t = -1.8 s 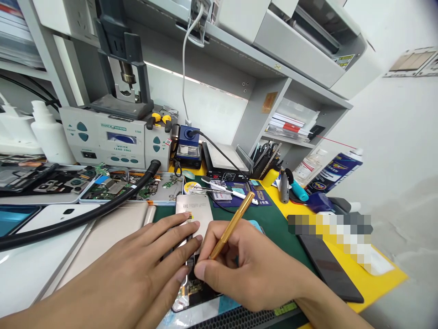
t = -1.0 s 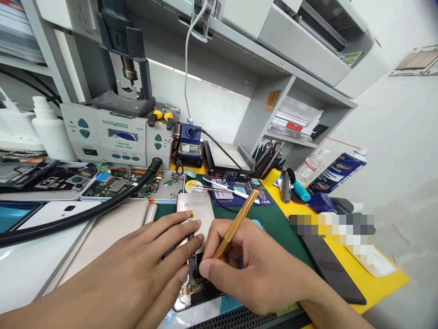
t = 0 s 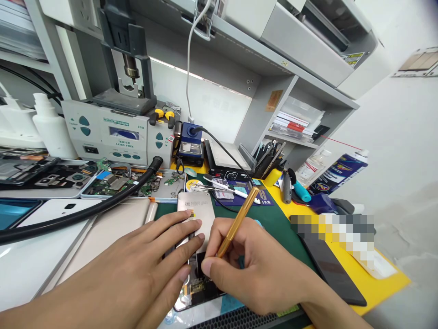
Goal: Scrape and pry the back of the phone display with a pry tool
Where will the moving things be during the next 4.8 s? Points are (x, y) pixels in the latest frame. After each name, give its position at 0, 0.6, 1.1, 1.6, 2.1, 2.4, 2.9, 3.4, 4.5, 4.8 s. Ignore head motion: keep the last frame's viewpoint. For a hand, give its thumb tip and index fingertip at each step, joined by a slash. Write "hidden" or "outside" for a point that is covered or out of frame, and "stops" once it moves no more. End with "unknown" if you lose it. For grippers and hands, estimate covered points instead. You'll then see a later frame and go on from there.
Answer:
gold-handled pry knife: (236, 223) (236, 220) (235, 221) (236, 224) (237, 224) (236, 225) (240, 229) (243, 240) (246, 242) (247, 242)
left hand: (187, 273)/(206, 249) (190, 279)/(202, 254) (188, 278)/(202, 260) (190, 287)/(200, 257) (191, 288)/(204, 257) (192, 288)/(206, 255) (187, 279)/(206, 253) (187, 288)/(206, 252) stops
right hand: (196, 291)/(216, 271) (174, 288)/(214, 263) (178, 291)/(219, 268) (181, 297)/(216, 271) (181, 301)/(216, 272) (179, 306)/(215, 276) (170, 317)/(210, 277) outside/(205, 289) (192, 306)/(207, 284) (192, 297)/(208, 286)

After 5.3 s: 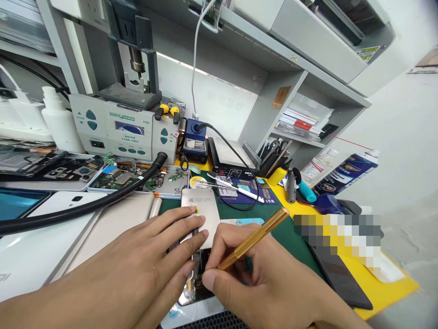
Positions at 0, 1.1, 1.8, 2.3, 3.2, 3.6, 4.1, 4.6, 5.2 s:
left hand: (190, 279)/(208, 248) (182, 270)/(209, 245) (177, 265)/(209, 246) (176, 263)/(209, 246) (177, 267)/(209, 248) (176, 265)/(210, 242) (183, 263)/(210, 245) (180, 264)/(210, 245) (183, 273)/(208, 247)
right hand: (197, 287)/(215, 283) (203, 281)/(216, 278) (203, 282)/(216, 278) (202, 283)/(216, 279) (205, 294)/(218, 281) (208, 291)/(218, 281) (210, 282)/(222, 272) (210, 280)/(221, 273) (207, 283)/(219, 278)

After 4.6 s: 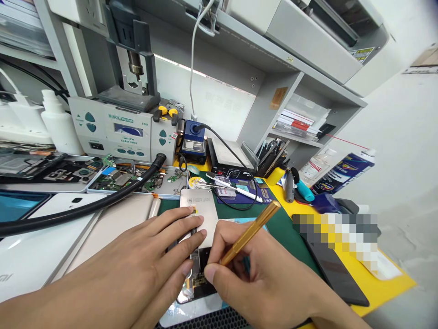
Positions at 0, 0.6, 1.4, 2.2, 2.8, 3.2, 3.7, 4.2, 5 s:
gold-handled pry knife: (248, 235) (248, 236) (247, 235) (247, 235) (245, 228) (243, 222) (251, 225) (254, 231) (258, 235)
left hand: (179, 264)/(208, 245) (182, 273)/(207, 247) (176, 266)/(209, 246) (178, 264)/(208, 247) (179, 264)/(208, 243) (181, 268)/(205, 247) (196, 269)/(205, 249) (195, 267)/(208, 244) (199, 269)/(208, 246)
right hand: (208, 279)/(219, 271) (205, 281)/(216, 276) (198, 280)/(213, 275) (200, 280)/(214, 276) (197, 293)/(216, 271) (178, 297)/(217, 259) (180, 297)/(220, 267) (177, 309)/(221, 274) (187, 301)/(222, 274)

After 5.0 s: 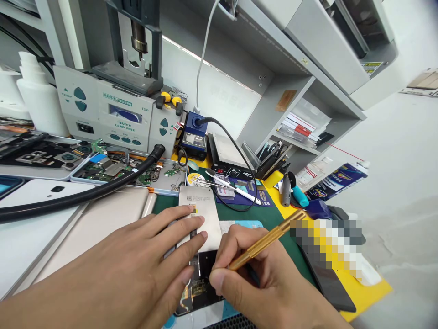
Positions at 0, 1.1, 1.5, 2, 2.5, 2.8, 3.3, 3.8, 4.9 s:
gold-handled pry knife: (264, 242) (263, 252) stops
left hand: (198, 275)/(206, 249) (191, 271)/(205, 248) (197, 278)/(215, 240) (190, 275)/(202, 253) (194, 271)/(202, 252) (188, 277)/(199, 260) (191, 278)/(197, 258) (188, 275)/(197, 261) (188, 281)/(199, 262)
right hand: (186, 313)/(224, 281) (193, 323)/(221, 291) (189, 320)/(222, 289) (188, 319)/(220, 291) (197, 307)/(225, 290) (195, 300)/(224, 289) (192, 303)/(221, 289) (202, 291)/(218, 289) (194, 299)/(219, 287)

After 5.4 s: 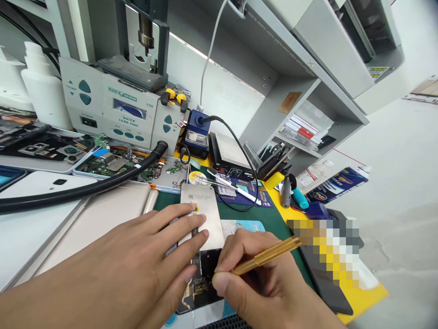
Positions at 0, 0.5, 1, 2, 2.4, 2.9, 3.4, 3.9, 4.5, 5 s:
gold-handled pry knife: (266, 256) (267, 257) (268, 257) (272, 221) (292, 201) (252, 183) (233, 187) (237, 191) (241, 197) (241, 197)
silver metal tweezers: (214, 183) (214, 183) (214, 183) (214, 183) (214, 183) (214, 180) (213, 177) (213, 175) (280, 151) (285, 186)
left hand: (184, 281)/(199, 260) (185, 283)/(199, 262) (183, 280)/(197, 263) (166, 294)/(210, 304) (169, 308)/(210, 317) (174, 298)/(197, 305) (185, 293)/(196, 287) (191, 299)/(188, 291) (187, 302)/(179, 305) (187, 307)/(187, 298)
right hand: (194, 300)/(218, 288) (205, 288)/(218, 289) (206, 291)/(221, 290) (209, 244)/(233, 239) (246, 187)/(242, 202) (234, 197)/(243, 203) (234, 203)/(240, 196) (214, 185)/(219, 177) (275, 167)/(280, 174) (261, 196)/(268, 192)

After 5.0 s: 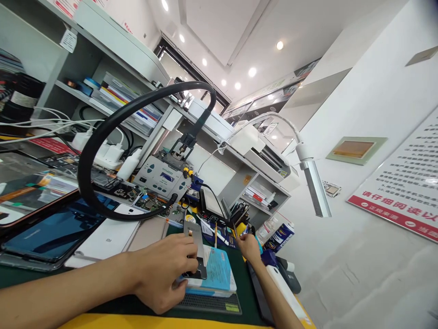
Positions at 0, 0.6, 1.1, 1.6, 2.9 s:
right hand: (230, 239)/(235, 236) (228, 240)/(232, 238) (228, 246)/(233, 245) (249, 202)/(252, 203) (242, 204)/(246, 204)

